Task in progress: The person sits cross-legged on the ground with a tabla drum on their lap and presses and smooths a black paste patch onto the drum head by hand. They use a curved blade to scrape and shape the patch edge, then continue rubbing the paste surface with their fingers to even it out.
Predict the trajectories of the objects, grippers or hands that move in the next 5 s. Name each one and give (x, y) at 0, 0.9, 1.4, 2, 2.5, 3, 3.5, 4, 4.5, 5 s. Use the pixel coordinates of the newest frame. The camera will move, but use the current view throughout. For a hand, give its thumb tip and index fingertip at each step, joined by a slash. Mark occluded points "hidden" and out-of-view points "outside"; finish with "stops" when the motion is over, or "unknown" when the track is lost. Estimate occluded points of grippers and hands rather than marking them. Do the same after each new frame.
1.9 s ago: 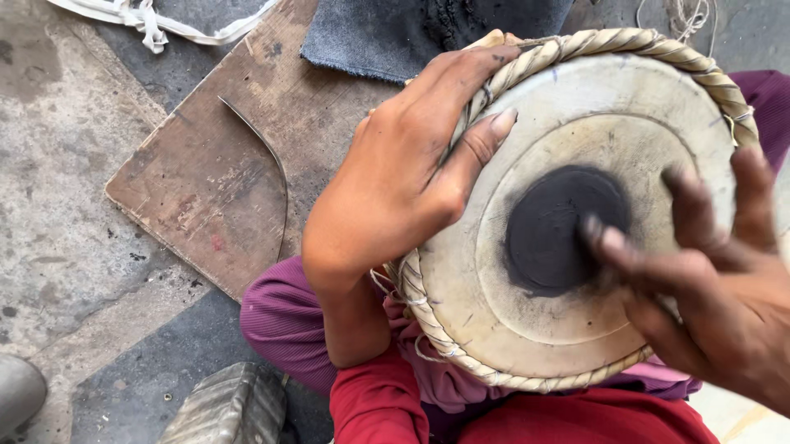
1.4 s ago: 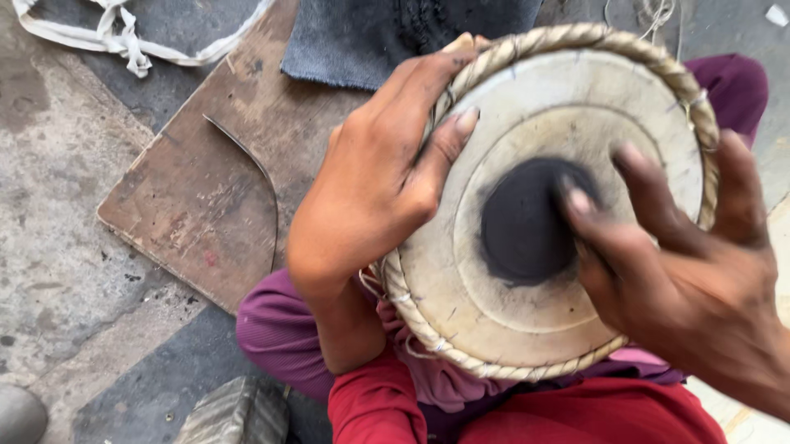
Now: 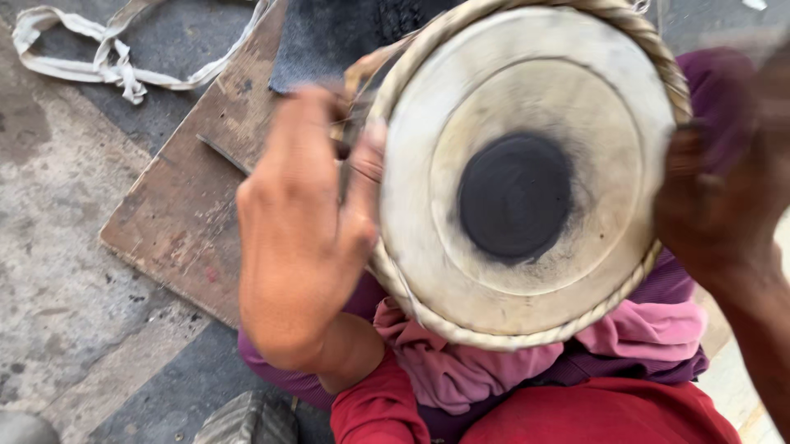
tabla drum with black paste patch: (525, 170) (529, 167) (523, 170) (515, 167) (524, 174) (508, 173) stops
left hand: (383, 126)/(356, 85) (443, 110)/(403, 30) (442, 113)/(403, 34) (430, 120)/(396, 45) (424, 114)/(393, 51) (372, 181)/(305, 156) (433, 121)/(380, 50) (439, 118)/(378, 55) (435, 115)/(374, 52) (438, 113)/(371, 48)

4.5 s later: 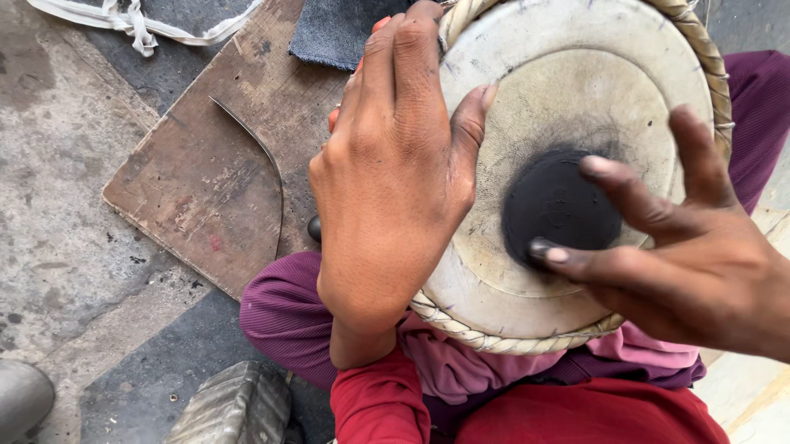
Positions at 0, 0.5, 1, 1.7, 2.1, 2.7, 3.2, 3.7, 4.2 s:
left hand: (483, 90)/(426, 9) (486, 88)/(423, 3) (478, 97)/(424, 18) (485, 82)/(426, 1) (484, 91)/outside (448, 129)/(514, 51) (455, 206)/(523, 191) (462, 191)/(537, 193) (449, 247)/(433, 284)
right hand: (588, 273)/(567, 262) (613, 269)/(601, 234) (616, 251)/(609, 215) (611, 269)/(600, 240) (624, 220)/(600, 183) (628, 245)/(620, 221) (641, 242)/(634, 196) (670, 246)/(659, 180) (685, 244)/(667, 190)

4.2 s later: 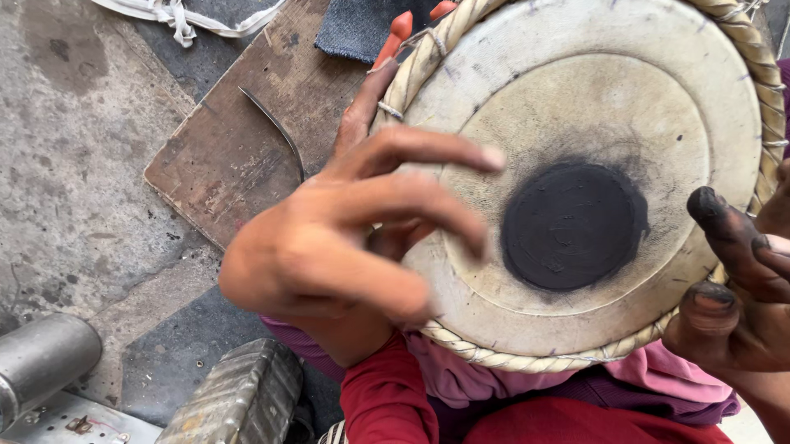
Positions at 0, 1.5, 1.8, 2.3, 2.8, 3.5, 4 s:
left hand: (445, 260)/(424, 297) (479, 94)/(468, 6) (475, 91)/(468, 6) (467, 87)/(453, 27) (431, 75)/(335, 8) (481, 117)/(449, 9) (482, 117)/(445, 12)
right hand: (724, 275)/(709, 213) (598, 306)/(583, 274) (613, 264)/(597, 220) (581, 271)/(565, 244) (690, 239)/(727, 195) (644, 246)/(640, 204) (631, 224)/(642, 177)

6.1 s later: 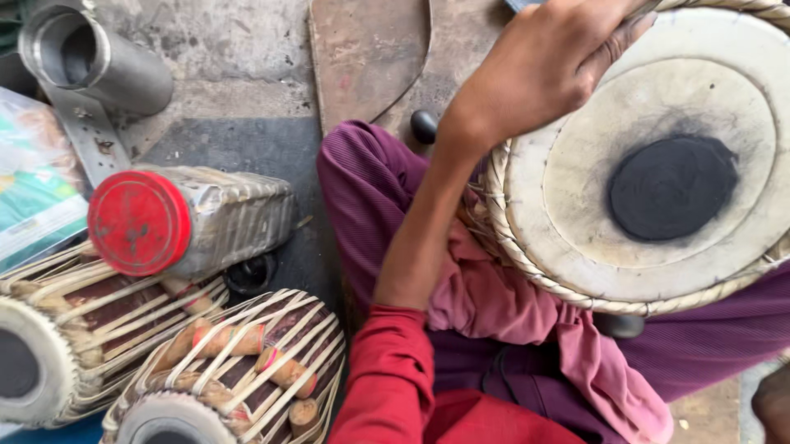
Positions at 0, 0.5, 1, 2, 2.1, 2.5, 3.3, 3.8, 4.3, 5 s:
tabla drum with black paste patch: (654, 150) (662, 118) stops
curved metal blade: (426, 62) (426, 62) outside outside outside outside outside outside (771, 339) (526, 192)
left hand: (641, 28)/(646, 1) (429, 40)/(381, 15) (431, 49)/(416, 49) outside/(781, 252) outside/(763, 258) outside/(758, 312) outside/(768, 335) outside (763, 377)/(767, 370) (444, 258)/(434, 247)
right hand: (654, 293)/(659, 264) (749, 165)/outside outside outside outside outside outside outside outside (705, 24)/(714, 1)

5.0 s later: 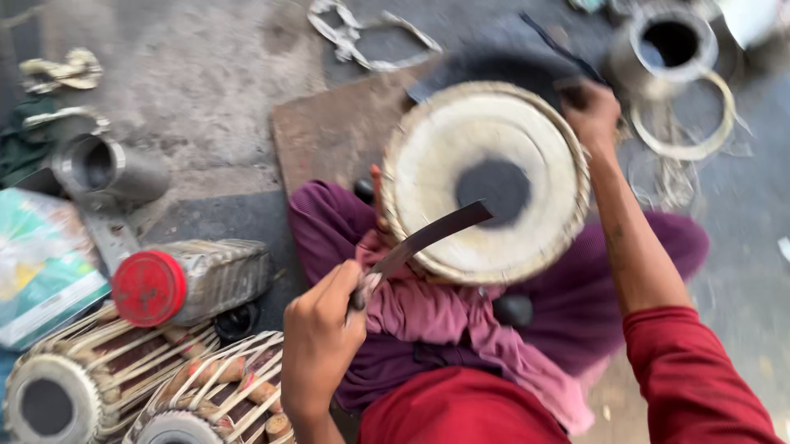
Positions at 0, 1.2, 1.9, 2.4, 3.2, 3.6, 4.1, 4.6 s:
curved metal blade: (420, 241) (496, 168) (498, 198) (514, 173) (519, 177) (507, 203) (480, 244) (503, 211)
left hand: (364, 293)/(354, 285) (423, 206)/(429, 185) (424, 242)/(433, 221) (427, 203)/(449, 174) (458, 144)/(481, 142) (432, 173)/(457, 170) (402, 222)/(432, 214) (433, 194)/(451, 185)
right hand: (562, 102)/(563, 86) (566, 217)/(560, 193) (563, 239)/(548, 215) (580, 240)/(573, 219) (542, 274)/(552, 244) (532, 293)/(538, 267) (522, 325)/(521, 286) (545, 295)/(543, 256)

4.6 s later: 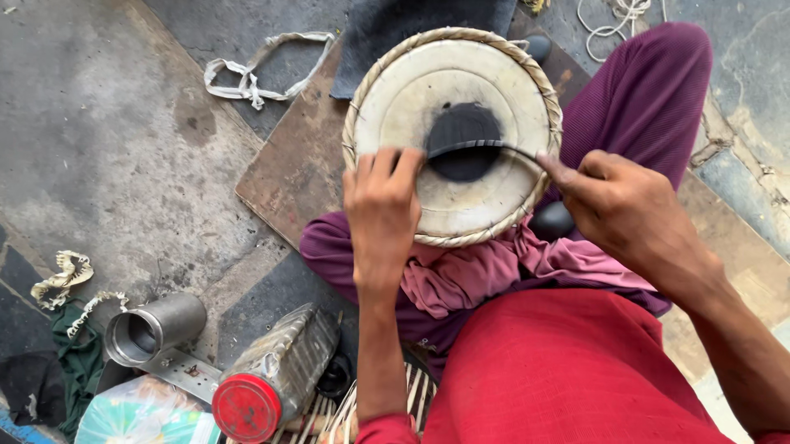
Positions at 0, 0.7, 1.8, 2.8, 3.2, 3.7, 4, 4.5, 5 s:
curved metal blade: (479, 143) (530, 89) (589, 124) (360, 144) (368, 140) (369, 143) (368, 141) (327, 60) (334, 78)
left hand: (409, 171)/(419, 152) (515, 200)/(507, 193) (576, 224)/(569, 218) (403, 213)/(394, 213) (405, 211)/(396, 209) (403, 214)/(392, 212) (402, 220)/(394, 215) (316, 96)/(318, 104) (322, 88)/(327, 95)
right hand: (565, 189)/(541, 157) (542, 191)/(531, 158) (630, 55)/(614, 55) (454, 53)/(447, 42) (466, 113)/(454, 108) (451, 20)/(453, 4) outside (474, 21)/(486, 16) (493, 15)/(500, 9)

